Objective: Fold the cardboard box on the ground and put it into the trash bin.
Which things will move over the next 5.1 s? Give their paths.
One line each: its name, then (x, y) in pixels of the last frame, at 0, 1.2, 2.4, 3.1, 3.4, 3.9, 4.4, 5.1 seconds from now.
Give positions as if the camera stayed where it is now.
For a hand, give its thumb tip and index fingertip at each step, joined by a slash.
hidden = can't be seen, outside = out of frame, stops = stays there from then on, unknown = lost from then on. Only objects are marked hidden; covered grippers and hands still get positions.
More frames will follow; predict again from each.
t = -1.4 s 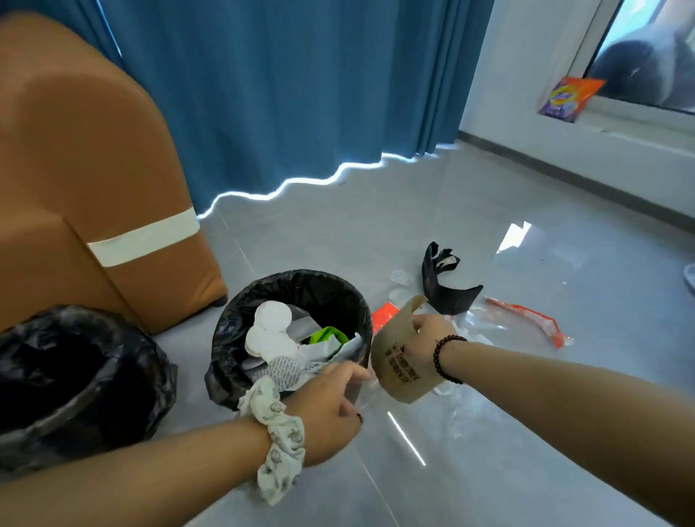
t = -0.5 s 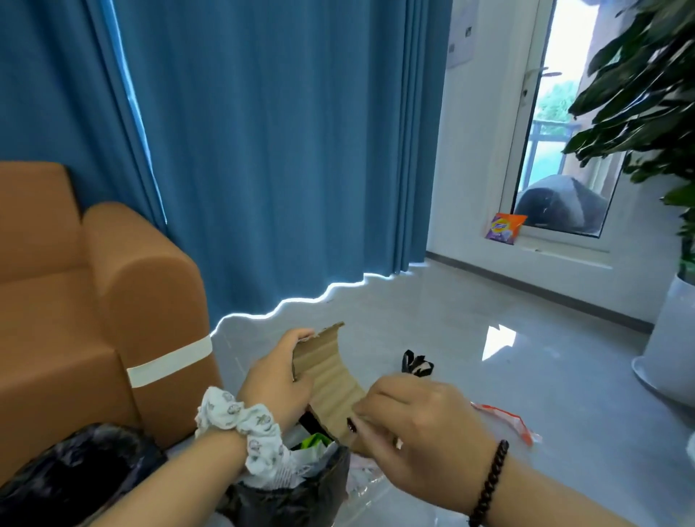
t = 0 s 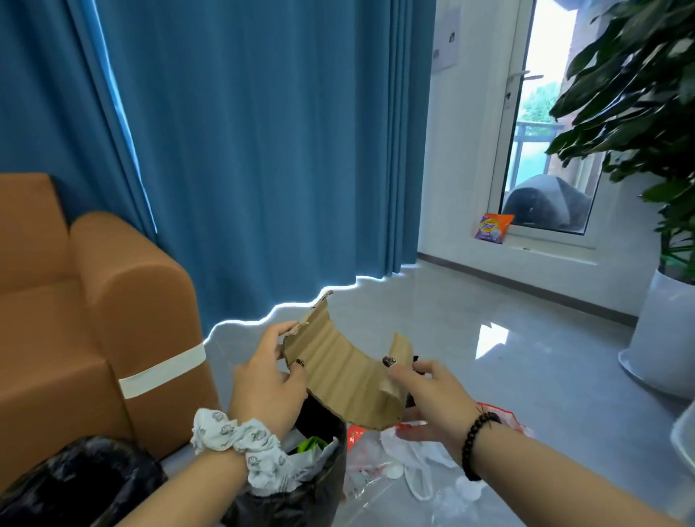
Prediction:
brown corrugated cardboard piece: (347, 375) (358, 466) (338, 472) (347, 479) (342, 468) (348, 460) (345, 451) (338, 428)
left hand: (299, 366)/(309, 328) (313, 382)/(319, 337) (333, 417)/(326, 395) (332, 417)/(336, 403) (326, 411)/(326, 384) (326, 399)/(330, 391) (330, 415)/(335, 400) (328, 420)/(332, 404)
right hand: (381, 368)/(401, 366) (374, 380)/(369, 363) (363, 409)/(346, 375) (361, 400)/(343, 391) (359, 396)/(351, 366) (363, 397)/(356, 375) (363, 402)/(351, 380) (367, 388)/(354, 371)

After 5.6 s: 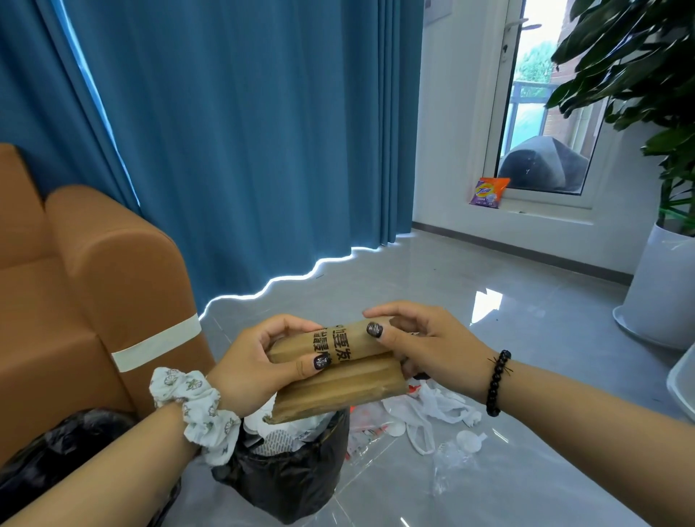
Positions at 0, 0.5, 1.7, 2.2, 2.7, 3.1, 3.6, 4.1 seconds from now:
brown corrugated cardboard piece: (337, 367) (339, 358) (382, 434) (376, 438) (332, 400) (297, 398) (301, 409) (311, 409)
trash bin with black liner, holding rubbish: (285, 454) (285, 454) (285, 454) (281, 423) (268, 458) (283, 448) (276, 431) (275, 418)
left hand: (324, 367)/(325, 333) (323, 363)/(328, 348) (351, 505)/(322, 459) (301, 485)/(298, 449) outside/(311, 525) outside outside (264, 523)/(283, 496)
right hand: (374, 328)/(361, 314) (376, 350)/(361, 325) (403, 409)/(380, 405) (397, 415)/(374, 411) (343, 398)/(335, 369) (309, 398)/(306, 385) (325, 412)/(316, 403) (327, 397)/(326, 397)

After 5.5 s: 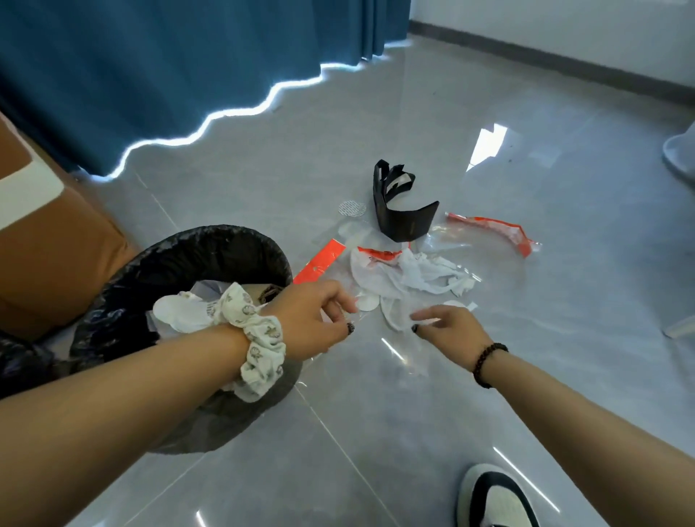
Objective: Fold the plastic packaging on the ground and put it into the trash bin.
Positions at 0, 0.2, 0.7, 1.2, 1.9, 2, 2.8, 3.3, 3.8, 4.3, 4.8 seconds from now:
small crumpled clear plastic film: hidden (397, 341) (400, 324) (395, 322) (288, 250) (248, 242) hidden hidden (229, 294) stops
white plastic bag with red and black print: (407, 274) (407, 274) (407, 274) (407, 274) (407, 274) (407, 274) (398, 274) (398, 275) (387, 289) (415, 336) (466, 369)
left hand: (352, 328)/(358, 313) (367, 360)/(361, 305) (384, 354)/(383, 338) (365, 326)/(368, 316) (286, 260)/(273, 244) (244, 249)/(235, 238) (261, 249)/(251, 237) (272, 269)/(275, 255) (375, 291)/(369, 318) (424, 351)/(402, 328) (453, 397)/(466, 372)
right hand: (415, 327)/(410, 319) (412, 327)/(405, 310) (412, 311)/(431, 291) (397, 355)/(392, 345) (397, 329)/(389, 314) (403, 332)/(393, 319) (400, 325)/(397, 315) (398, 331)/(399, 305) (400, 306)/(392, 278) (458, 413)/(452, 407) (490, 371)/(490, 345)

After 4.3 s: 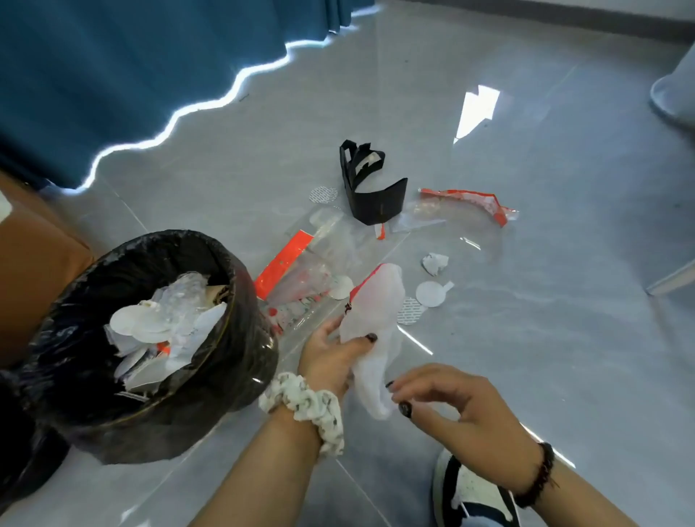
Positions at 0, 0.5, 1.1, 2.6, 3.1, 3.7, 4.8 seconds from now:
white plastic bag with red and black print: (372, 326) (421, 357) (426, 372) (408, 346) (403, 352) (406, 358) (411, 352)
left hand: (378, 342)/(360, 319) (407, 386)/(415, 361) (431, 391)/(429, 349) (395, 356)/(397, 333) (395, 360)/(389, 329) (395, 368)/(402, 332) (390, 352)/(379, 343)
right hand: (400, 406)/(392, 401) (445, 357)/(444, 330) (435, 358)/(426, 345) (419, 349)/(425, 332) (416, 372)/(409, 347) (412, 375)/(404, 363) (432, 358)/(436, 354)

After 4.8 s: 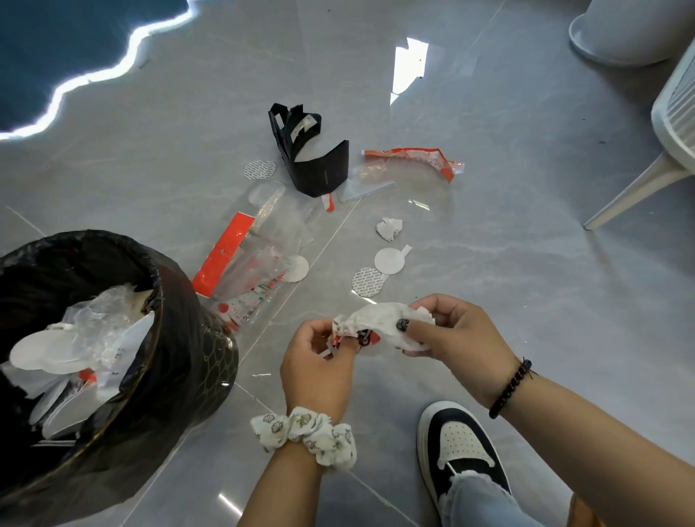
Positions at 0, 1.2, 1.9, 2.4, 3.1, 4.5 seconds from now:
white plastic bag with red and black print: (378, 326) (393, 318) (342, 300) (222, 244) (82, 338) (87, 329)
left hand: (356, 330)/(342, 323) (382, 341)/(385, 343) (340, 297)/(355, 301) (189, 245)/(168, 250) (115, 349)/(102, 373) (272, 320)/(279, 315)
right hand: (401, 328)/(404, 324) (408, 324)/(421, 304) (382, 339)/(354, 315) (315, 342)/(287, 327) (312, 368)/(285, 365) (381, 354)/(363, 350)

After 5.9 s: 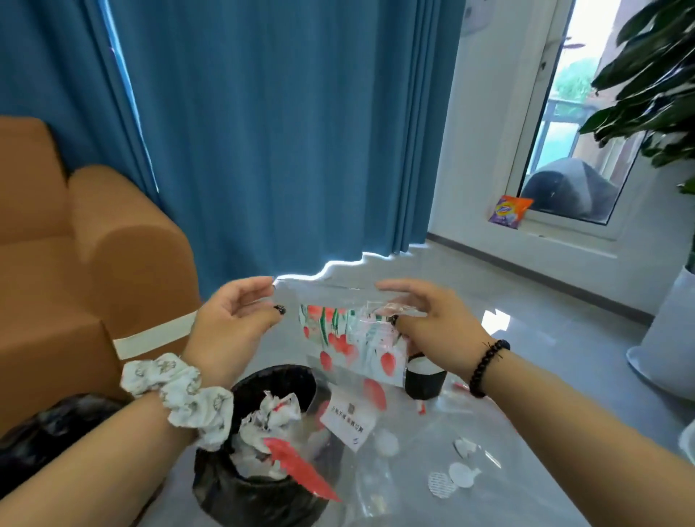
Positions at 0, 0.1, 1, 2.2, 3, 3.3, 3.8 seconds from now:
clear cherry-print packaging with red header: (345, 386) (325, 400) (320, 418) (340, 426) (343, 432) (342, 424) (344, 431)
left hand: (279, 311)/(278, 282) (249, 300)/(244, 274) (281, 340)/(276, 331) (283, 333)/(285, 337) (285, 350)/(291, 345) (285, 364)/(287, 320) (291, 371)/(295, 340)
right hand: (397, 316)/(373, 286) (384, 323)/(360, 293) (378, 363)/(373, 327) (384, 336)/(381, 357) (390, 350)/(376, 345) (388, 355)/(376, 336) (398, 353)/(377, 346)

